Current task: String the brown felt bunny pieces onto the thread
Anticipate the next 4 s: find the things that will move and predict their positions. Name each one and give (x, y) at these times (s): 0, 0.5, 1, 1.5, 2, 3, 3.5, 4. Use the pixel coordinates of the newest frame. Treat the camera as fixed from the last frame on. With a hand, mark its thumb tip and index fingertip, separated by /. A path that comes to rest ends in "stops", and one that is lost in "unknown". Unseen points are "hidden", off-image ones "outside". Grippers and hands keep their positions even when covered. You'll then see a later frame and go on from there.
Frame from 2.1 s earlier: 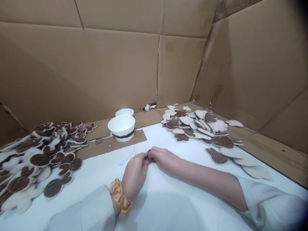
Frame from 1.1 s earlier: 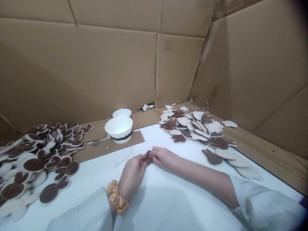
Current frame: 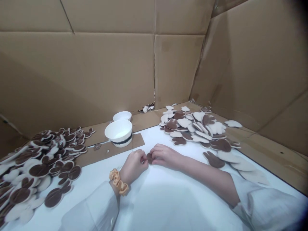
thin thread with needle: hidden (132, 148) (126, 155) stops
right hand: (152, 163)/(154, 163) (152, 155)/(150, 155) (152, 164)/(148, 161) (153, 158)/(150, 159) (156, 147)/(155, 146) (155, 159)/(154, 163) (156, 158)/(156, 163) (150, 166)/(146, 161)

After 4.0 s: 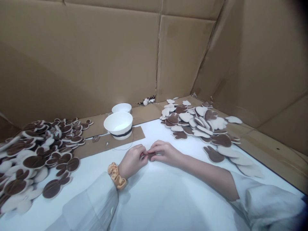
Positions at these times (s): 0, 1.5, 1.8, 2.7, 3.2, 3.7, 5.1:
left hand: (146, 157)/(146, 158) (146, 156)/(147, 157) (146, 155)/(146, 158) (146, 156)/(146, 157) (144, 157)/(145, 156) (123, 152)/(125, 147) (117, 153)/(119, 156)
right hand: (151, 160)/(147, 154) (152, 159)/(149, 154) (154, 155)/(150, 156) (149, 156)/(150, 156) (147, 155)/(147, 156) (150, 156)/(151, 155) (151, 149)/(151, 154)

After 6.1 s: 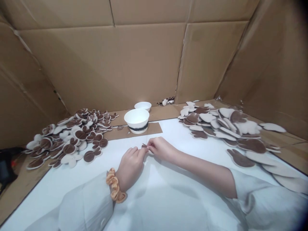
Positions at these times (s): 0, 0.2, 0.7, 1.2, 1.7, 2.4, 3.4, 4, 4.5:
brown and white felt bunny piece: (147, 148) (145, 151) (141, 151) (149, 143) (143, 157) (146, 148) (145, 155) stops
left hand: (143, 154)/(146, 153) (141, 151)/(143, 151) (137, 148)/(142, 150) (143, 156)/(148, 155) (137, 147)/(141, 148) (144, 157)/(148, 156) (139, 151)/(143, 154) (140, 151)/(144, 154) (141, 148)/(144, 151)
right hand: (149, 147)/(148, 151) (146, 151)/(147, 154) (144, 152)/(143, 153) (150, 142)/(150, 145) (146, 158)/(145, 156) (149, 148)/(147, 150) (149, 155)/(145, 158) (150, 152)/(146, 153) (151, 153)/(146, 154)

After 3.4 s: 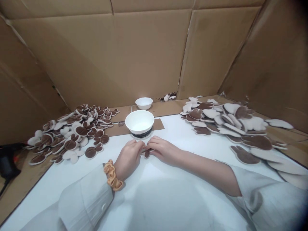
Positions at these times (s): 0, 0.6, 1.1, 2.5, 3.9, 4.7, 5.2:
brown and white felt bunny piece: (147, 151) (148, 148) (148, 150) (149, 151) (158, 135) (169, 134) (169, 134)
thin thread with needle: (143, 139) (143, 140) (144, 139) (147, 140) (148, 141) (158, 136) (159, 139)
left hand: (141, 147)/(144, 150) (142, 147)/(146, 150) (143, 144)/(146, 147) (144, 146)/(146, 150) (154, 144)/(155, 143) (158, 142)/(155, 148) (154, 140)/(157, 140)
right hand: (151, 151)/(147, 154) (152, 148)/(147, 149) (152, 149)/(148, 150) (149, 155)/(146, 152) (153, 135)/(153, 137) (163, 135)/(163, 139) (167, 135)/(166, 138)

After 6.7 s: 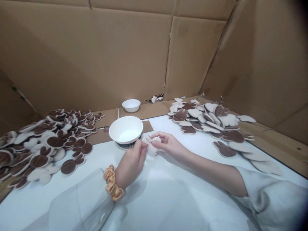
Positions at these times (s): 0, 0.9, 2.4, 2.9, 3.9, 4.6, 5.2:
brown and white felt bunny piece: (153, 145) (153, 147) (155, 153) (158, 137) (159, 137) (170, 128) (163, 140)
white bowl wound with dark thread: (126, 132) (126, 132) (126, 132) (126, 132) (126, 132) (126, 132) (130, 119)
thin thread with needle: (145, 142) (147, 144) (147, 146) (149, 140) (150, 137) hidden hidden
left hand: (145, 149)/(147, 150) (147, 152)/(150, 150) (150, 148)/(149, 154) (151, 142)/(153, 143) (149, 140)/(151, 143) (148, 150)/(156, 142) (129, 132)/(133, 125)
right hand: (151, 143)/(149, 139) (151, 147)/(148, 145) (157, 156)/(154, 155) (158, 140)/(158, 139) (156, 133)/(155, 140) (167, 130)/(165, 127) (165, 143)/(165, 140)

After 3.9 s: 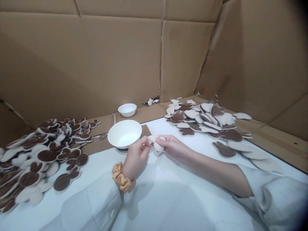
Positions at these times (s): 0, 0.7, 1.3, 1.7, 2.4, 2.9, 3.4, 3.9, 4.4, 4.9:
brown and white felt bunny piece: (157, 143) (168, 133) (161, 146) (157, 150) (152, 153) (152, 153) (153, 155) (154, 153) (149, 153) (150, 156)
white bowl wound with dark thread: (125, 135) (125, 135) (126, 126) stops
left hand: (147, 147)/(150, 149) (147, 157)/(154, 148) (126, 139)/(130, 132) (148, 154)/(149, 151) (150, 154)/(150, 150) (149, 154)/(149, 150) (149, 157)/(151, 154) (147, 155)/(148, 152) (149, 156)/(147, 156) (149, 157)/(147, 155)
right hand: (154, 139)/(153, 146) (164, 136)/(162, 133) (164, 149)/(163, 147) (163, 153)/(160, 154) (154, 157)/(154, 154) (156, 151)/(154, 154) (157, 159)/(158, 157) (157, 155)/(157, 155) (155, 149)/(154, 154) (152, 155)/(154, 156)

